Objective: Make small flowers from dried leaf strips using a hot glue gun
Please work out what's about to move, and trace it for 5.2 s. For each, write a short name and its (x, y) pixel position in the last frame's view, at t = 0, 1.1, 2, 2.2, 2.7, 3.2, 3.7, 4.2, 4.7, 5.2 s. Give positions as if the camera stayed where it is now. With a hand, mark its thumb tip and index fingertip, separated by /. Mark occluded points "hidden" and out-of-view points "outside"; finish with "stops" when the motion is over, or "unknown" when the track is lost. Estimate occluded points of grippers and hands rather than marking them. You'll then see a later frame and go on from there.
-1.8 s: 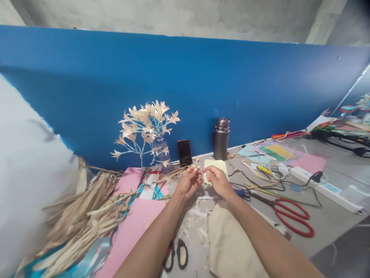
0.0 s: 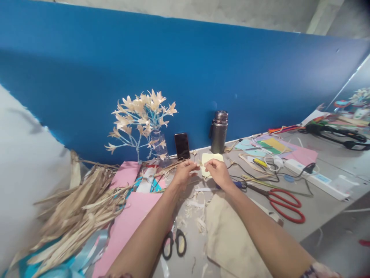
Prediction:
small dried-leaf flower: (199, 167) (202, 166) (203, 166) (203, 165) (203, 166) (201, 169) (201, 171) (202, 168) (204, 174) (204, 177)
left hand: (199, 163)/(196, 166) (200, 163)/(196, 166) (199, 162)/(197, 164) (203, 168)/(200, 160) (203, 169)/(202, 165) (202, 168)/(199, 168) (204, 170)/(199, 169) (203, 169)/(200, 171) (206, 178)/(204, 175) (205, 178)/(203, 178)
right hand: (206, 164)/(206, 170) (206, 163)/(207, 169) (206, 163)/(206, 170) (207, 162)/(207, 169) (206, 164)/(206, 170) (203, 168)/(204, 173) (203, 168)/(203, 172) (203, 163)/(205, 170) (205, 171)/(206, 173) (202, 172)/(207, 178)

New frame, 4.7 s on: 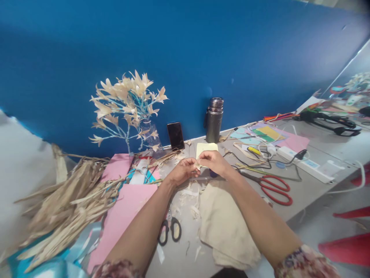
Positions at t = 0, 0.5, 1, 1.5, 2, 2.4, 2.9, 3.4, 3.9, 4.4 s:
small dried-leaf flower: (197, 164) (197, 168) (190, 158) (193, 159) stops
left hand: (199, 168)/(198, 166) (198, 168)/(197, 169) (192, 161)/(190, 160) (195, 163)/(195, 163) (186, 154)/(191, 155) (192, 156)/(192, 158) (192, 154)/(193, 157) (190, 154)/(191, 156) (194, 157)/(192, 159) (194, 157)/(193, 161)
right hand: (198, 162)/(200, 164) (195, 163)/(200, 168) (198, 152)/(198, 160) (193, 162)/(194, 161) (196, 158)/(196, 157) stops

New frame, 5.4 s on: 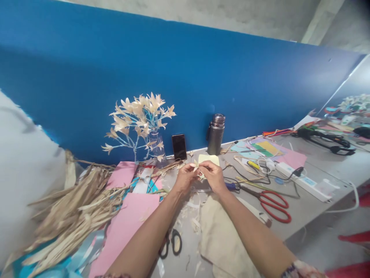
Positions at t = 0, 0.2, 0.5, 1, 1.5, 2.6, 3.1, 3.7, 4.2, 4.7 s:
small dried-leaf flower: (195, 167) (195, 167) (195, 162) (197, 152) (164, 122) (162, 183) (169, 191) (164, 193) (167, 194) (172, 200)
dried-leaf petal: hidden hidden hidden hidden hidden (177, 167) (175, 184) (176, 185) (174, 193) (177, 197)
left hand: (202, 170)/(198, 169) (201, 169)/(197, 169) (199, 163)/(195, 164) (197, 154)/(194, 155) (172, 129)/(167, 134) (164, 186)/(158, 191) (172, 193)/(170, 197) (166, 197)/(166, 197) (170, 198)/(168, 199) (172, 200)/(171, 204)
right hand: (200, 167)/(199, 167) (200, 167)/(199, 167) (202, 167)/(199, 166) (188, 183)/(184, 184) (165, 254)/(159, 244) (177, 169)/(179, 174) (175, 179)/(179, 186) (180, 182)/(179, 186) (175, 194)/(177, 190) (179, 198)/(177, 189)

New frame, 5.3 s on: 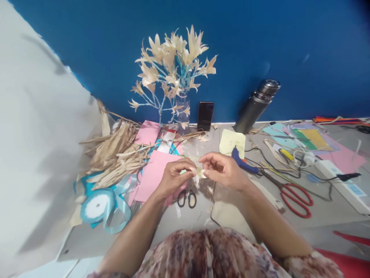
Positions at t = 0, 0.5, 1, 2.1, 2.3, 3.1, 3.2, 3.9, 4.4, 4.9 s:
right hand: (204, 173)/(199, 165) (205, 172)/(200, 164) (205, 171)/(202, 172) (203, 170)/(200, 166) (204, 170)/(199, 166) (207, 162)/(205, 165) (205, 165)/(203, 170) (201, 169)/(203, 174) stops

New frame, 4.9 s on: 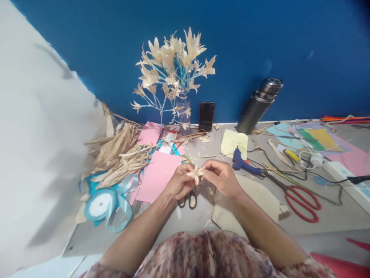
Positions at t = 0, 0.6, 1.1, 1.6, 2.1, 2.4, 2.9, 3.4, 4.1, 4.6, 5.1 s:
small dried-leaf flower: (195, 174) (194, 171) (199, 174) (199, 174) (199, 177) (200, 177) (199, 174) (198, 175) (200, 178) (200, 177) (200, 182)
right hand: (199, 172)/(201, 176) (202, 170)/(202, 173) (208, 161)/(204, 167) (206, 166)/(203, 172) (204, 170)/(204, 175) (205, 171)/(205, 176) (208, 166)/(210, 172) (207, 171)/(208, 177) (206, 173)/(206, 178) (208, 169)/(208, 174) (207, 170)/(208, 179)

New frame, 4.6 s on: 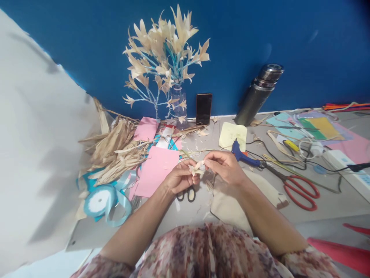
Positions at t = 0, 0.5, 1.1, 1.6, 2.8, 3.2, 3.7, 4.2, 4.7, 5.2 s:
small dried-leaf flower: (197, 171) (197, 175) (200, 173) (190, 159) (195, 172) stops
left hand: (195, 172)/(194, 170) (195, 176)/(197, 170) (197, 174)/(197, 172) (191, 161)/(186, 159) (194, 170)/(192, 168) (196, 173)/(197, 169) stops

